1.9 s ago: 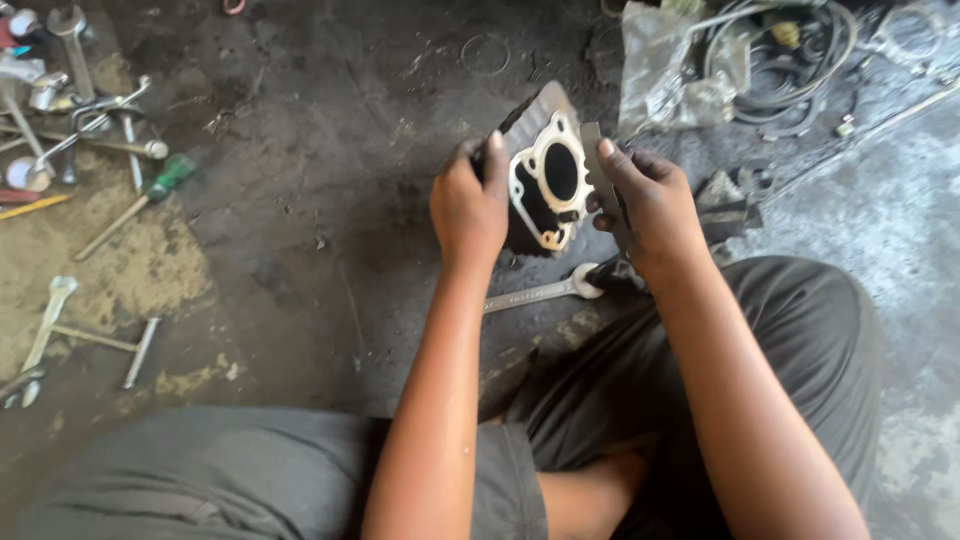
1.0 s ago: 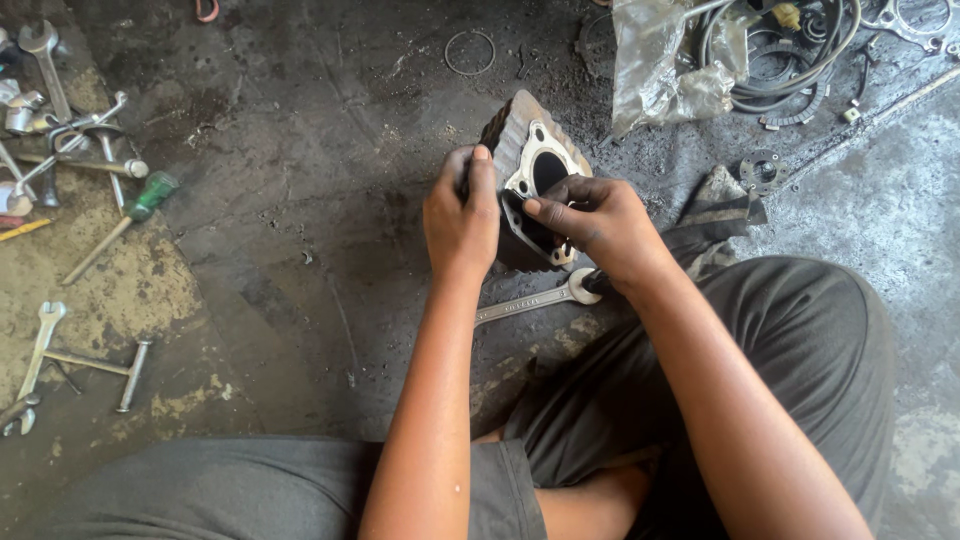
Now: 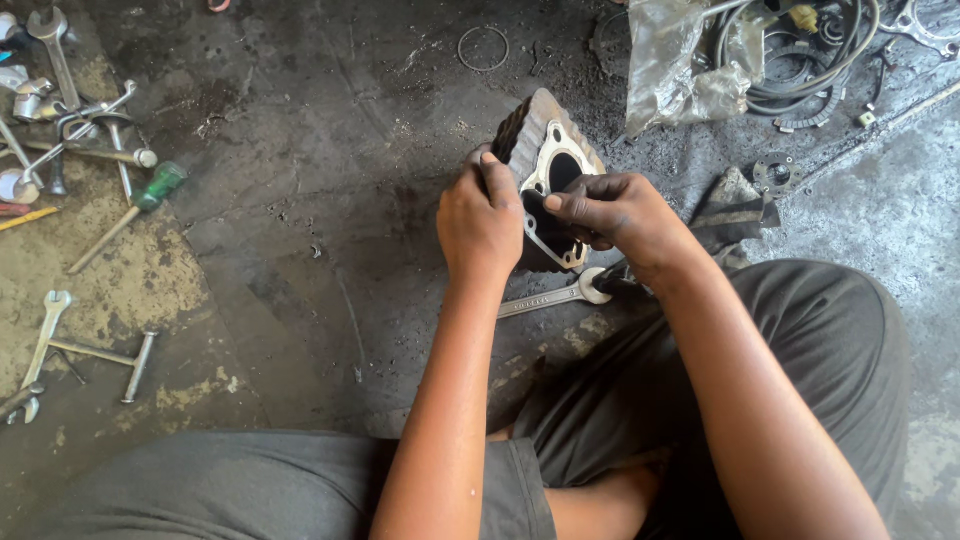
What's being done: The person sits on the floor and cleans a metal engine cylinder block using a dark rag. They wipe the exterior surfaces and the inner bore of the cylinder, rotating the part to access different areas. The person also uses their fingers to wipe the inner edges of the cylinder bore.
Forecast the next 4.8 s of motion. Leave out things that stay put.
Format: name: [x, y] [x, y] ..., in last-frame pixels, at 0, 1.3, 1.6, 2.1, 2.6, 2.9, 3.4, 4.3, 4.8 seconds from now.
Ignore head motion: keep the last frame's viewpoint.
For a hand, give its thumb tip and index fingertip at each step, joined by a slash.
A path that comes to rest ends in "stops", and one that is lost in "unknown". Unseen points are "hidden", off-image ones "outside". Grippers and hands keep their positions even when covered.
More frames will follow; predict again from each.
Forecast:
flat metal scraper blade: [552, 219] [559, 204] [559, 188] [555, 215] [550, 216] [554, 202] [548, 219] [545, 229] [551, 228]
left hand: [492, 156]/[492, 147] [488, 152]/[496, 172] [488, 151]/[497, 173] [489, 152]/[496, 170] [488, 156]/[497, 171] [487, 158]/[495, 164] [488, 156]/[498, 173] stops
right hand: [551, 203]/[560, 220] [557, 198]/[560, 209] [567, 193]/[564, 185] [555, 203]/[563, 216] [546, 200]/[552, 220] [553, 188]/[555, 214] [550, 204]/[555, 220] [539, 208]/[552, 231] [539, 204]/[552, 223]

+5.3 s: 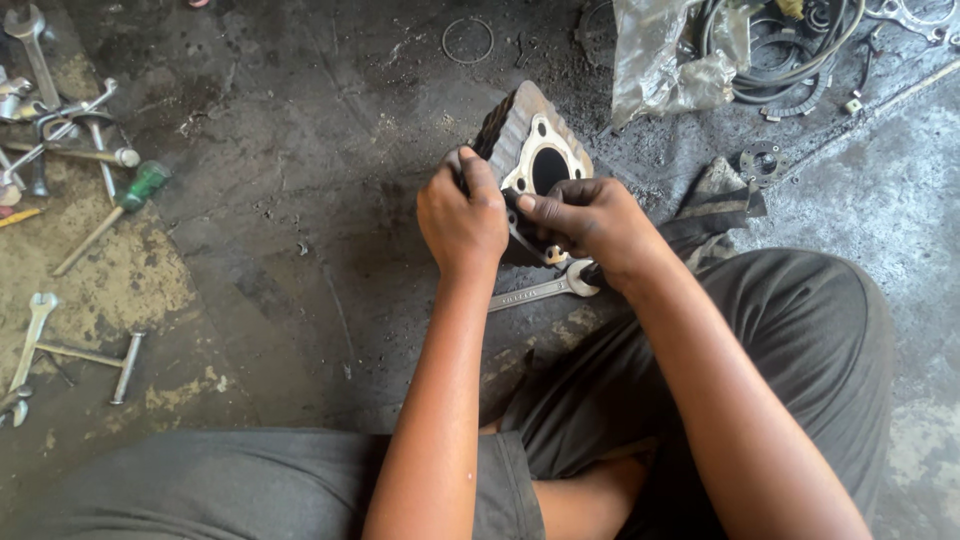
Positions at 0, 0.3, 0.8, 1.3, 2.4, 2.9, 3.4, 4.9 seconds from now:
flat metal scraper blade: [530, 220] [528, 217] [527, 218] [622, 160] hidden [583, 212] [543, 165] [537, 198]
left hand: [470, 147]/[479, 168] [469, 145]/[482, 168] [469, 147]/[479, 167] [465, 142]/[476, 169] [491, 134]/[452, 132] [485, 132]/[455, 135] [484, 138]/[459, 133] [492, 155]/[463, 135]
right hand: [526, 199]/[539, 225] [522, 198]/[541, 223] [522, 199]/[540, 223] [619, 149]/[615, 176] [598, 170]/[627, 169] [557, 212]/[573, 201] [545, 177]/[539, 190] [535, 189]/[546, 210]

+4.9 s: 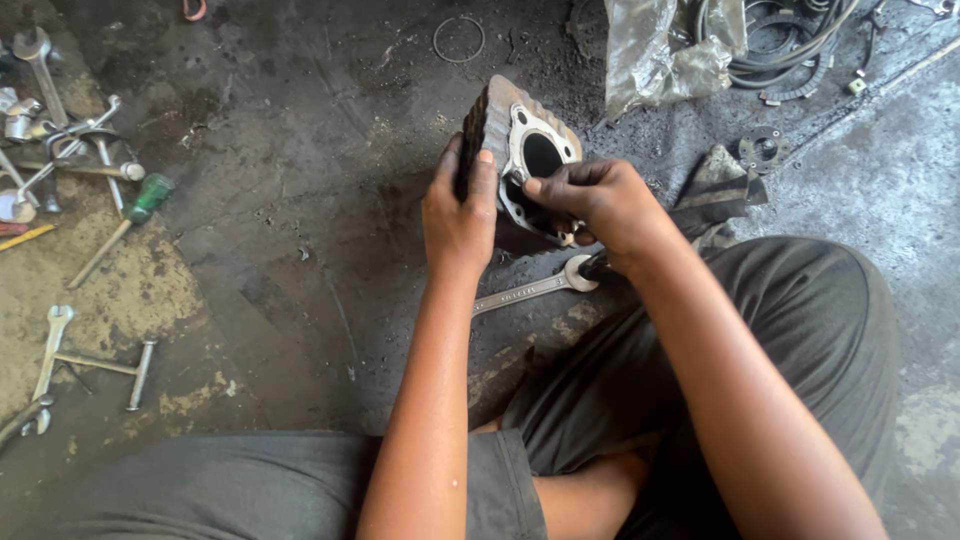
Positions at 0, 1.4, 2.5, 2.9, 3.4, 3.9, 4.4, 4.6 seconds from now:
flat metal scraper blade: [533, 198] [551, 201] [552, 213] [551, 206] [548, 207] [545, 200] [593, 183] [542, 190]
right hand: [531, 189]/[543, 209] [545, 186]/[552, 200] [539, 188]/[553, 210] [541, 182]/[543, 208] [537, 187]/[550, 207] [538, 178]/[555, 193] [578, 184]/[583, 178] [544, 196]/[544, 185]

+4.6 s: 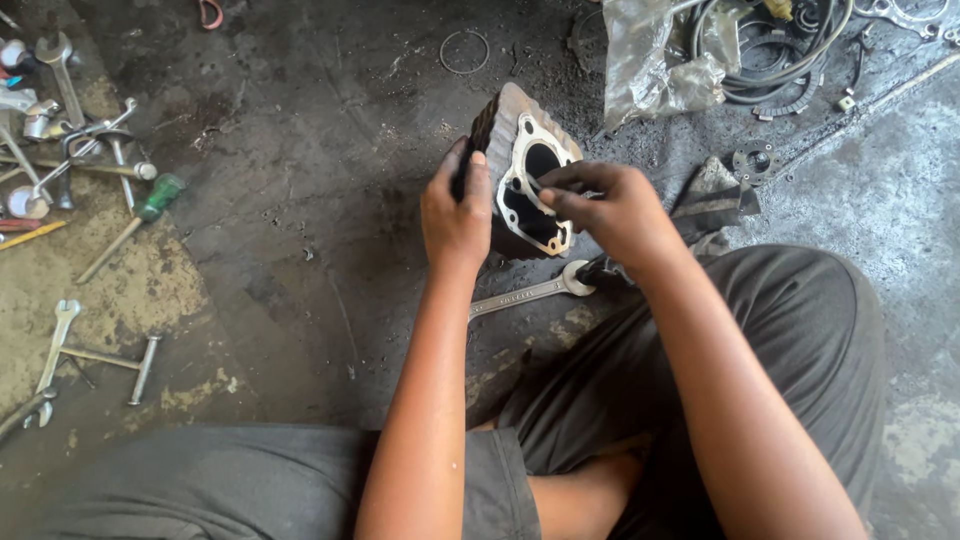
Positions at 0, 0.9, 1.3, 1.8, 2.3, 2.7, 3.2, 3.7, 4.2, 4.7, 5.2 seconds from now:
finned metal engine cylinder block: [525, 171] [520, 167] [519, 166] [524, 152] [523, 166] [522, 164] [517, 166] [528, 176] stops
flat metal scraper blade: [543, 192] [556, 192] [551, 188] [526, 175] [561, 186] [530, 183] [557, 153] [583, 124] [568, 154] [553, 184] [540, 186]
right hand: [545, 197]/[545, 188] [534, 203]/[536, 179] [532, 192]/[533, 178] [518, 188]/[519, 168] [547, 199]/[545, 167] [531, 186]/[537, 180] [537, 157]/[551, 158] [573, 151]/[566, 144] [540, 175]/[547, 180] [544, 196]/[545, 175] [534, 198]/[534, 189]

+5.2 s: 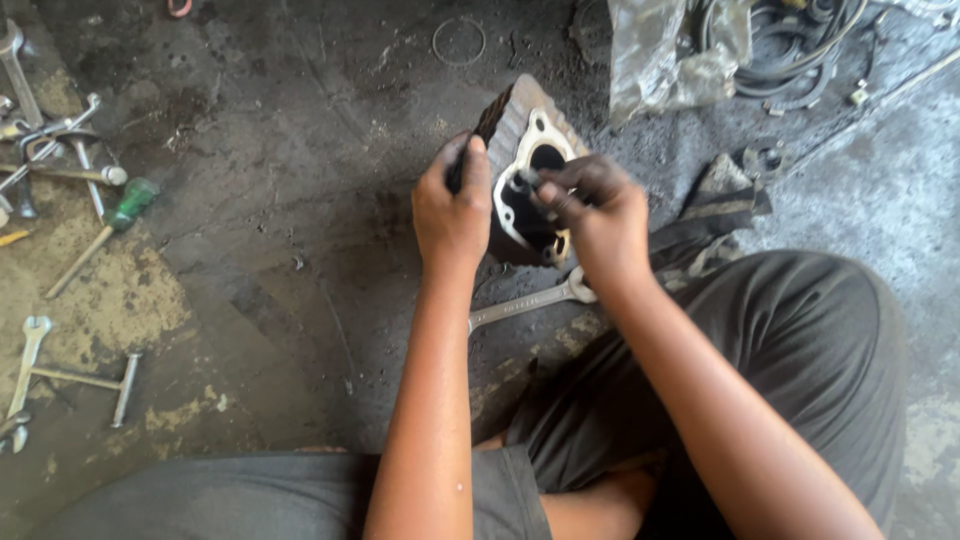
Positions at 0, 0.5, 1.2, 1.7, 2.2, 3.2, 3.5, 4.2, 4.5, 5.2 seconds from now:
flat metal scraper blade: [543, 185] [547, 175] [546, 173] [545, 173] [543, 174] [526, 182] [545, 174] [535, 187] [550, 203] [554, 182]
right hand: [537, 197]/[536, 187] [533, 190]/[540, 183] [535, 182]/[542, 178] [532, 186]/[537, 183] [531, 191]/[540, 189] [531, 188]/[537, 184] [534, 191]/[539, 181] [531, 193]/[534, 179] [531, 204]/[536, 193] [537, 190]/[554, 175]

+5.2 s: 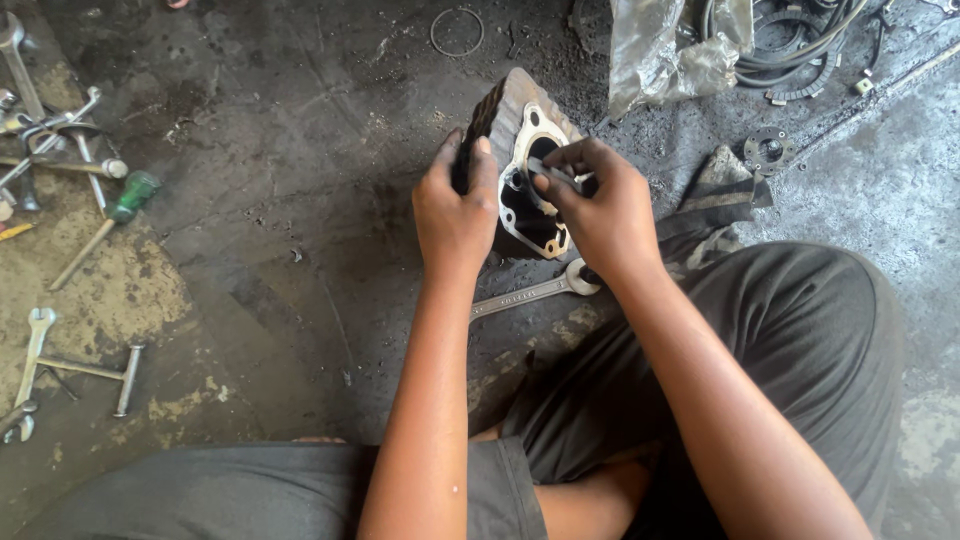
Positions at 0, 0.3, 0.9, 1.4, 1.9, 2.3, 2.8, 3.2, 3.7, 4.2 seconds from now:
flat metal scraper blade: [555, 175] [561, 183] [596, 194] [582, 181] [556, 171] [544, 170] [541, 174] [522, 188] [549, 164] [532, 165]
left hand: [483, 143]/[464, 130] [489, 140]/[475, 133] [475, 146]/[468, 131] [479, 143]/[470, 132] [477, 140]/[468, 134] [473, 138]/[465, 131] [473, 135]/[465, 128] [476, 134]/[436, 107] [473, 142]/[438, 119] [471, 142]/[454, 128]
right hand: [537, 184]/[555, 168] [531, 186]/[549, 171] [537, 182]/[538, 174] [546, 156]/[554, 150] [543, 187]/[568, 160] [531, 172]/[549, 165] [530, 163]/[546, 170] [507, 175]/[519, 178] [542, 170]/[560, 155] [525, 167]/[538, 156]

